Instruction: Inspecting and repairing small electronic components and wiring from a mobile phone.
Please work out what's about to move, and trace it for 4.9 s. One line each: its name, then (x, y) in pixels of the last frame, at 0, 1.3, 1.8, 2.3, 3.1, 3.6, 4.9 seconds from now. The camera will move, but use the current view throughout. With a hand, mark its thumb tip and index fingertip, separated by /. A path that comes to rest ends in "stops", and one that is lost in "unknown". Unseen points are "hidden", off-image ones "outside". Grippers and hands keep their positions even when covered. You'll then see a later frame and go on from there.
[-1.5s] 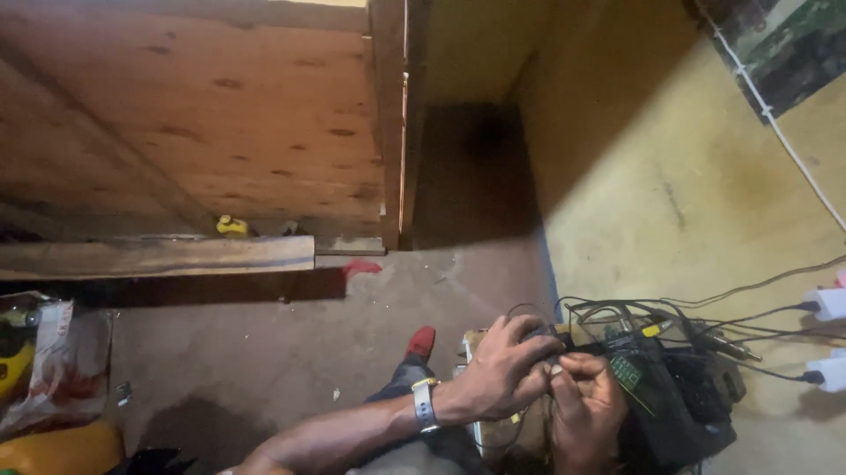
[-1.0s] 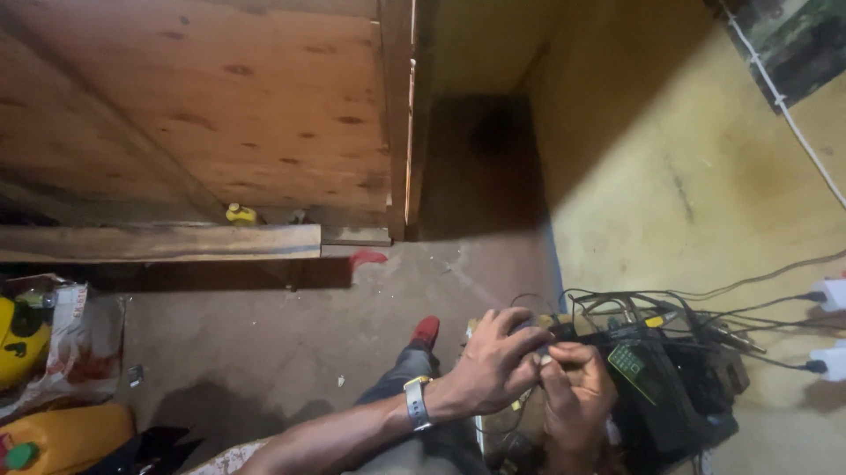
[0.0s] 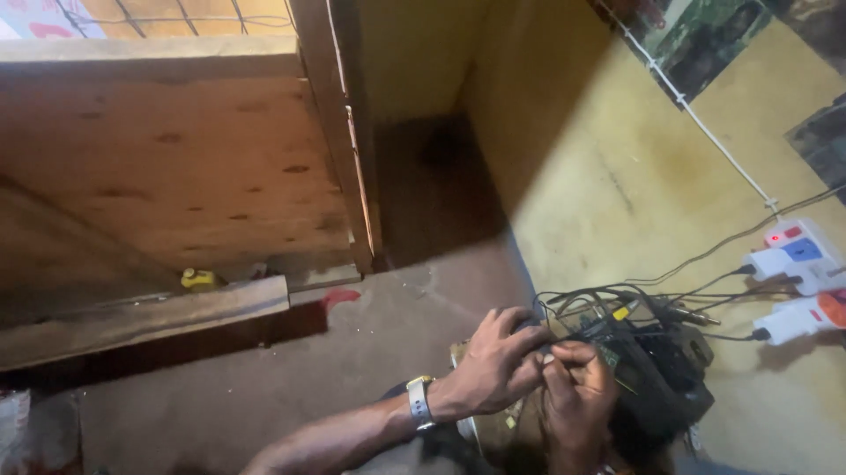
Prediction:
flat black phone battery with white label: hidden hidden (571, 434) (606, 474) outside outside outside
left hand: (542, 359)/(550, 333) (554, 409)/(570, 385) (567, 473)/(595, 451) outside outside outside outside
right hand: (549, 359)/(557, 354) (569, 414)/(574, 408) (577, 472)/(588, 471) outside outside outside outside

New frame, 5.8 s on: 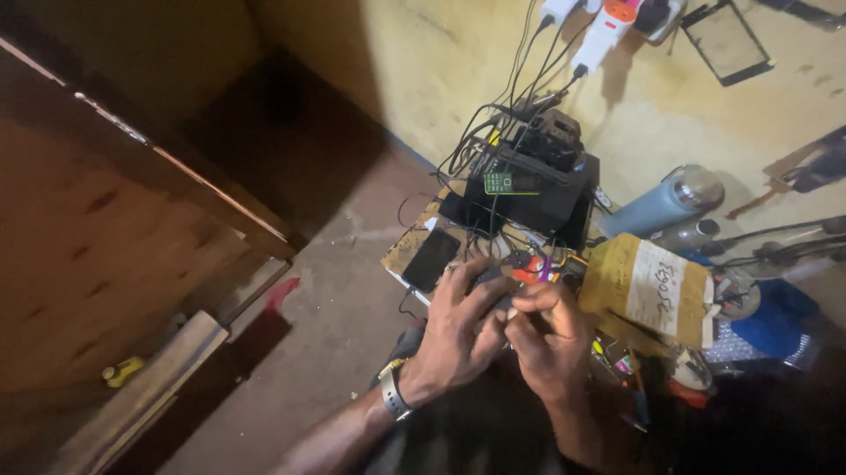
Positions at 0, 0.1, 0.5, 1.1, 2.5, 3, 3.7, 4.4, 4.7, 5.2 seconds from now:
flat black phone battery with white label: (492, 280) (491, 275) (485, 259) (493, 238) (499, 188) (510, 201) (520, 211) (503, 193) (498, 183) (471, 176)
left hand: (504, 315)/(510, 285) (501, 310)/(508, 281) (497, 291)/(503, 264) (505, 264)/(511, 242) (512, 205)/(491, 200) (522, 218)/(503, 209) (533, 230)/(517, 216) (516, 210)/(496, 201) (509, 198)/(492, 193) (481, 191)/(465, 188)
right hand: (512, 311)/(518, 308) (512, 307)/(516, 306) (506, 292)/(513, 291) (515, 271)/(520, 268) (519, 220)/(525, 212) (531, 222)/(535, 218) (540, 233)/(545, 229) (522, 224)/(529, 220) (518, 219)/(523, 214) (494, 207)/(498, 202)

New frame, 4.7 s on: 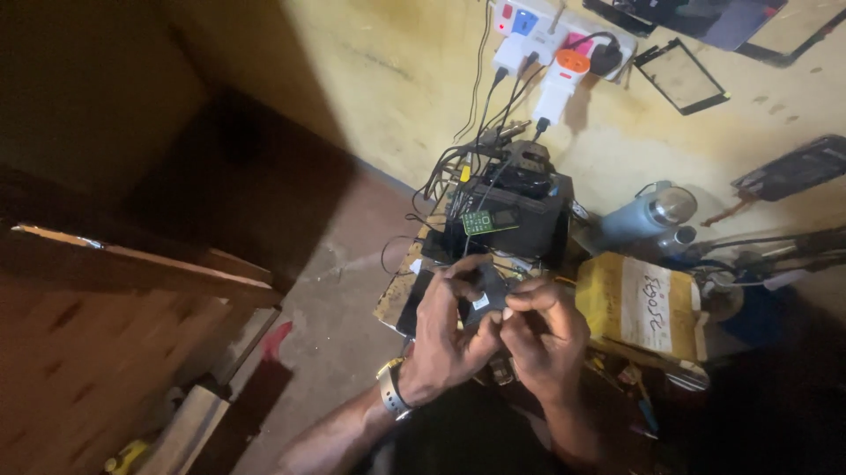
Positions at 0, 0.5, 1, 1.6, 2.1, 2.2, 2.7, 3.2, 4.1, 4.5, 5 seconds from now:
flat black phone battery with white label: (484, 294) (454, 288) (431, 289) (453, 276) (489, 271) (491, 269) (507, 279) (494, 294) (494, 309) (482, 314) (476, 320)
left hand: (499, 317)/(479, 299) (468, 312)/(450, 296) (445, 311)/(430, 286) (462, 301)/(439, 276) (499, 297)/(476, 276) (501, 292)/(479, 275) (520, 300)/(499, 284) (514, 318)/(487, 300) (512, 333)/(490, 303) (499, 337)/(480, 315) (493, 343)/(473, 323)
right hand: (509, 313)/(512, 307) (482, 305)/(486, 302) (459, 309)/(465, 303) (476, 299)/(482, 297) (504, 297)/(513, 289) (508, 294)/(515, 288) (524, 297)/(533, 291) (520, 307)/(523, 300) (520, 327)/(523, 317) (508, 325)/(512, 320) (503, 334)/(508, 325)

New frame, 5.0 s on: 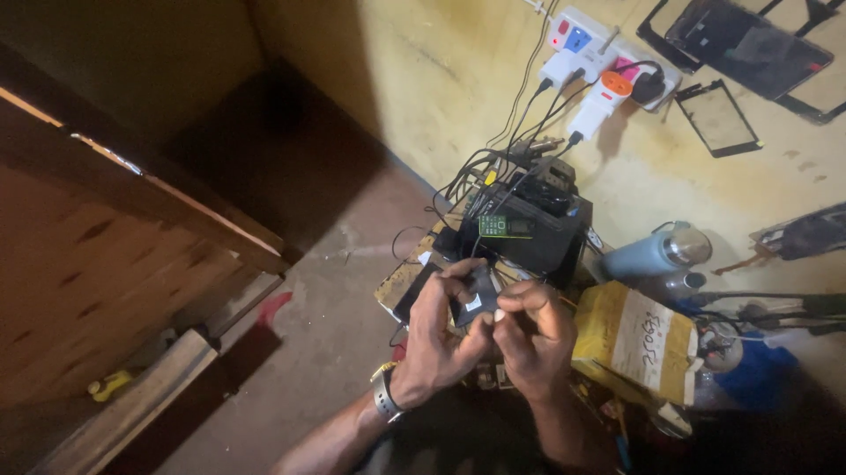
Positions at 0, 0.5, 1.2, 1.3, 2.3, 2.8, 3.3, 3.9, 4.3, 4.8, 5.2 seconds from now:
flat black phone battery with white label: (476, 296) (478, 299) (463, 295) (457, 295) (402, 339) (392, 376) (417, 349) (421, 336) (429, 332) (449, 323) (443, 334)
left hand: (488, 319)/(472, 300) (491, 323)/(480, 274) (477, 316)/(463, 270) (472, 314)/(454, 272) (423, 345)/(399, 355) (415, 377)/(390, 387) (439, 354)/(413, 358) (443, 344)/(416, 348) (449, 338)/(423, 345) (469, 336)/(442, 334) (465, 347)/(438, 347)
right hand: (498, 315)/(504, 310) (501, 317)/(507, 311) (490, 311)/(495, 306) (483, 312)/(488, 305) (438, 330)/(438, 323) (426, 358)/(426, 350) (451, 336)/(451, 332) (457, 329)/(459, 325) (465, 324)/(465, 320) (483, 323)/(486, 316) (483, 332)/(484, 326)

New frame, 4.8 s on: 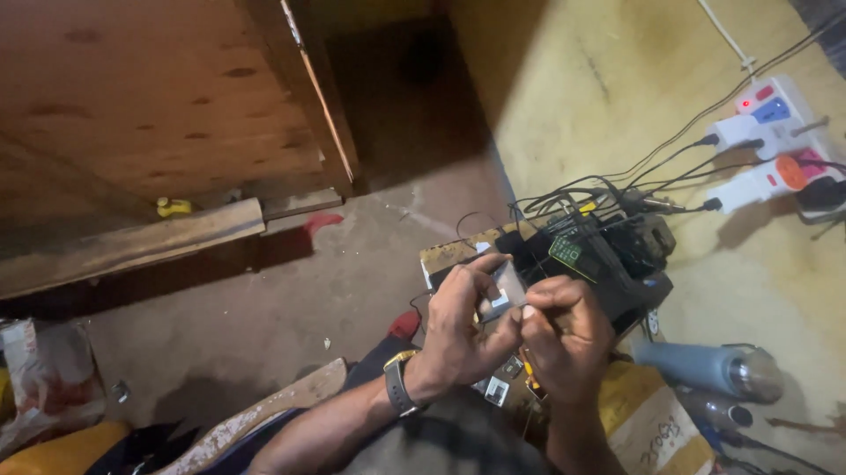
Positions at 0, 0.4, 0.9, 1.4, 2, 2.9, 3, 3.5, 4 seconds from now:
flat black phone battery with white label: (502, 292) (482, 301) (459, 333) (493, 331) (553, 274) (591, 223) (596, 228) (622, 281) (663, 310)
left hand: (515, 312)/(491, 297) (507, 319)/(481, 305) (492, 343)/(467, 326) (509, 355)/(500, 323) (538, 330)/(530, 304) (554, 303)/(551, 281) (557, 309)/(555, 283) (583, 344)/(569, 319) (591, 348)/(618, 329)
right hand: (531, 311)/(537, 307) (526, 319)/(531, 313) (513, 337)/(520, 335) (533, 353)/(538, 351) (550, 334)/(559, 333) (553, 321)/(564, 322) (554, 325)/(564, 327) (587, 357)/(592, 359) (626, 397)/(634, 400)

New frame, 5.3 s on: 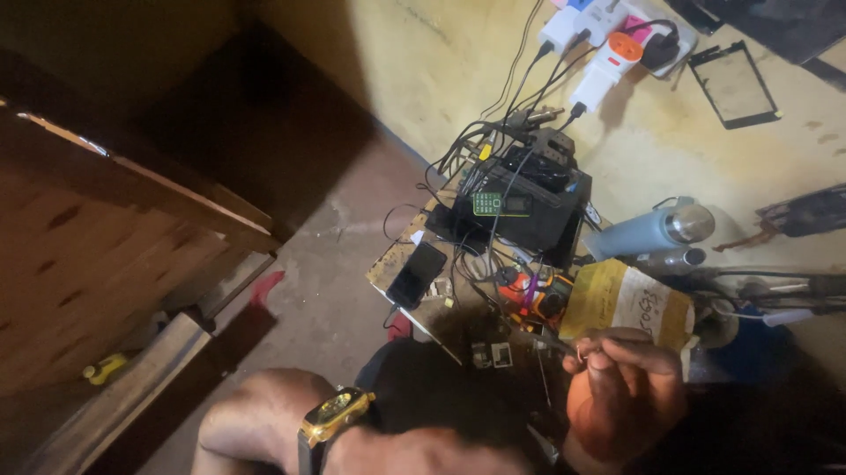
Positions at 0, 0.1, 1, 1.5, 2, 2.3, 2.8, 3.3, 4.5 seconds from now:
flat black phone battery with white label: hidden hidden (467, 333) (505, 381) (551, 387) (551, 387) hidden hidden hidden
thin black cable with bare wire ends: (568, 350) (570, 350) (638, 392) (643, 417) (548, 393) (563, 393) (571, 395) (559, 401) (581, 372)
yellow cardboard box with white label on its lid: (629, 306) (629, 306) (629, 306) (629, 306) (629, 306) (629, 306) (627, 310) (598, 303) (598, 303)
right hand: (601, 356)/(615, 352) (603, 358)/(616, 353) (667, 396)/(669, 387) (656, 427)/(670, 419) (561, 420)/(558, 407) (577, 419)/(574, 405) (581, 419)/(576, 409) (571, 424)/(564, 414) (601, 389)/(600, 375)

